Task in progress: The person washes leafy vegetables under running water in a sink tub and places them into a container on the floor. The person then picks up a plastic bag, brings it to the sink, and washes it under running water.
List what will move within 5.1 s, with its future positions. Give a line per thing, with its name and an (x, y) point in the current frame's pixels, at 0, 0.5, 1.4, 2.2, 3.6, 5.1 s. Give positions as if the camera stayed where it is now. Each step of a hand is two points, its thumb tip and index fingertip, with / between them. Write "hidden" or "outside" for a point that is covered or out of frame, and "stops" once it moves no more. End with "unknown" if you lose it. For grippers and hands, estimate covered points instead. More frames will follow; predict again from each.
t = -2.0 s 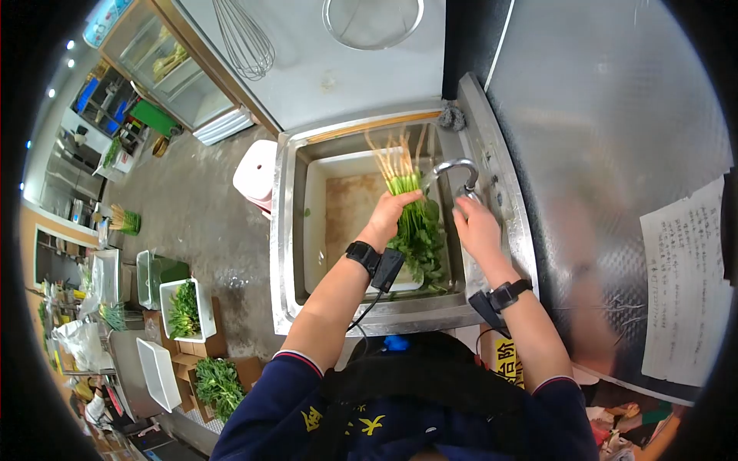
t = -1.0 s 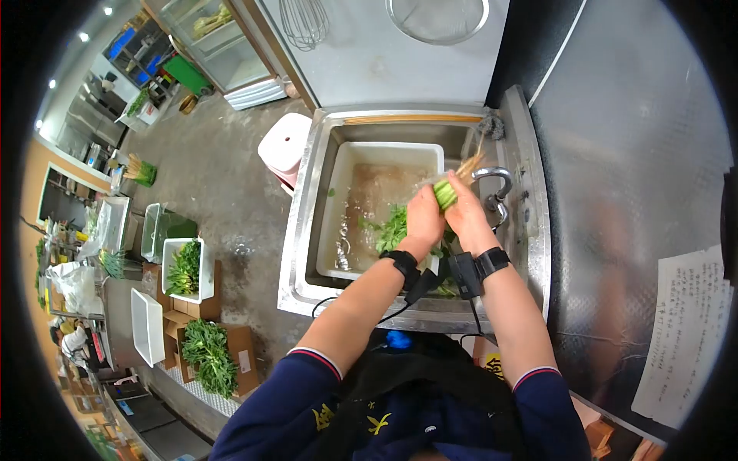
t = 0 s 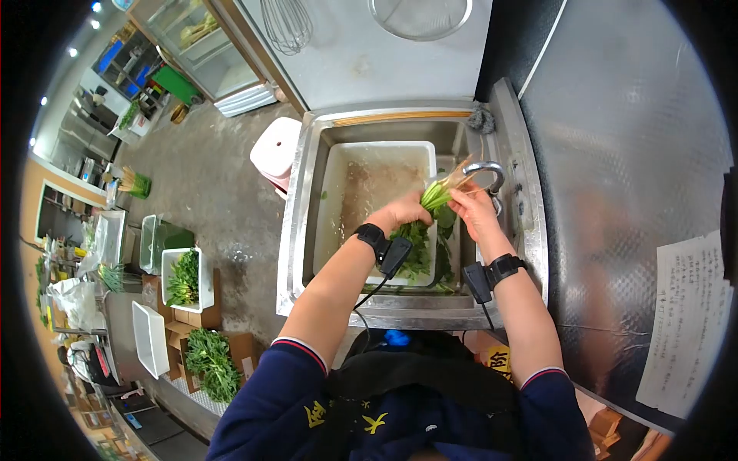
left hand: (428, 218)/(436, 199) (436, 217)/(436, 207) (442, 216)/(424, 180) (445, 204)/(441, 189) (433, 203)/(429, 190) (433, 217)/(418, 173)
right hand: (455, 186)/(456, 176) (450, 186)/(452, 178) (443, 166)/(441, 176) (443, 176)/(444, 176) (455, 172)/(450, 171) (449, 171)/(448, 170)

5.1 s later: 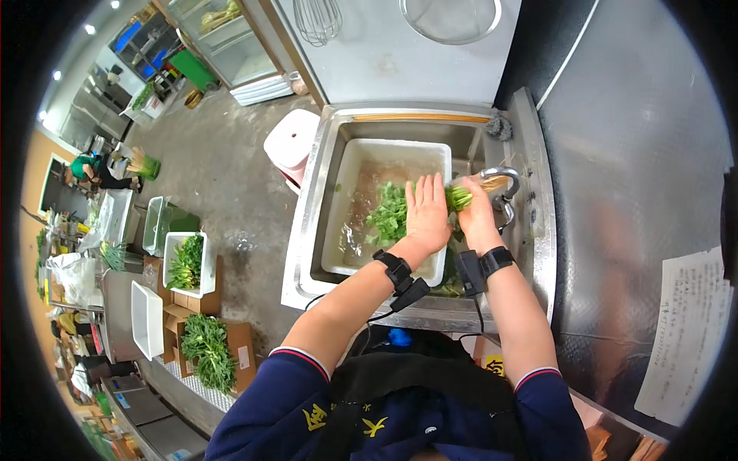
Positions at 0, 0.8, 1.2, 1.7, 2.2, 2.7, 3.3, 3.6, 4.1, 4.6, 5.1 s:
bunch of cilantro with roots: (436, 202) (442, 210) (439, 198) (408, 182) (363, 202) (392, 257) (363, 264) (314, 265) (155, 217) (134, 235) (141, 260)
left hand: (448, 218)/(437, 173) (453, 217)/(453, 200) (451, 198)/(448, 181) (420, 179)/(409, 166) (381, 189)/(367, 170) (410, 255)/(388, 223) (224, 359)/(214, 347) (202, 367)/(201, 365) (155, 288)/(155, 285) (139, 235)/(124, 235) (139, 256)/(132, 260)
right hand: (467, 174)/(466, 173) (471, 168)/(465, 175) (488, 174)/(478, 180) (493, 258)/(503, 243) (508, 218)/(506, 205) (397, 203)/(401, 198) (388, 205)/(398, 202) (339, 196)/(350, 170) (165, 196)/(167, 192) (124, 221)/(126, 222) (137, 213)/(144, 215)

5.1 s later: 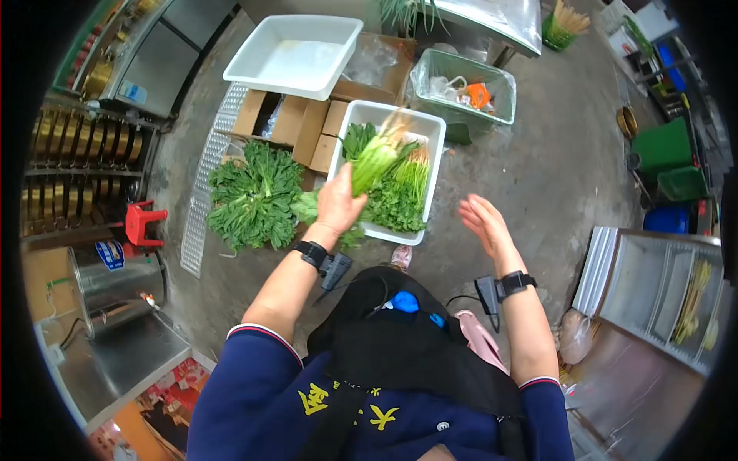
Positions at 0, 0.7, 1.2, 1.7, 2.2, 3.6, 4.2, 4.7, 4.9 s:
bunch of cilantro with roots: (361, 176) (415, 191) (414, 180) (409, 181) (407, 185) (402, 190) stops
left hand: (363, 192)/(353, 162) (424, 196)/(412, 179) (423, 183)/(403, 167) (414, 185)/(400, 167) (422, 209)/(415, 193) (483, 190)/(478, 198) (533, 5)/(532, 8) outside outside
right hand: (478, 198)/(471, 192) (516, 188)/(515, 188) (505, 189)/(504, 189) (502, 184)/(502, 183) (479, 185)/(477, 185) (619, 136)/(618, 134) (609, 65)/(606, 63) (610, 51)/(610, 54) (597, 27)/(596, 29)

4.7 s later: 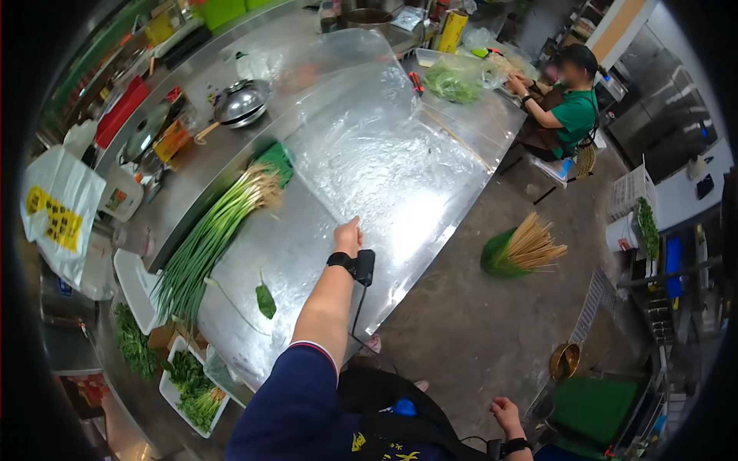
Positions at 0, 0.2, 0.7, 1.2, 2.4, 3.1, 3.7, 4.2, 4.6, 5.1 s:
clear plastic bag: (352, 133) (350, 141) (465, 308) (458, 380) outside hidden hidden hidden hidden hidden
left hand: (359, 218)/(356, 221) (389, 219)/(389, 220) (438, 367)/(447, 358) (441, 411)/(442, 407) outside unknown
right hand: (494, 401)/(496, 397) (496, 365)/(497, 361) (483, 316)/(472, 306) (539, 383)/(528, 367) outside unknown

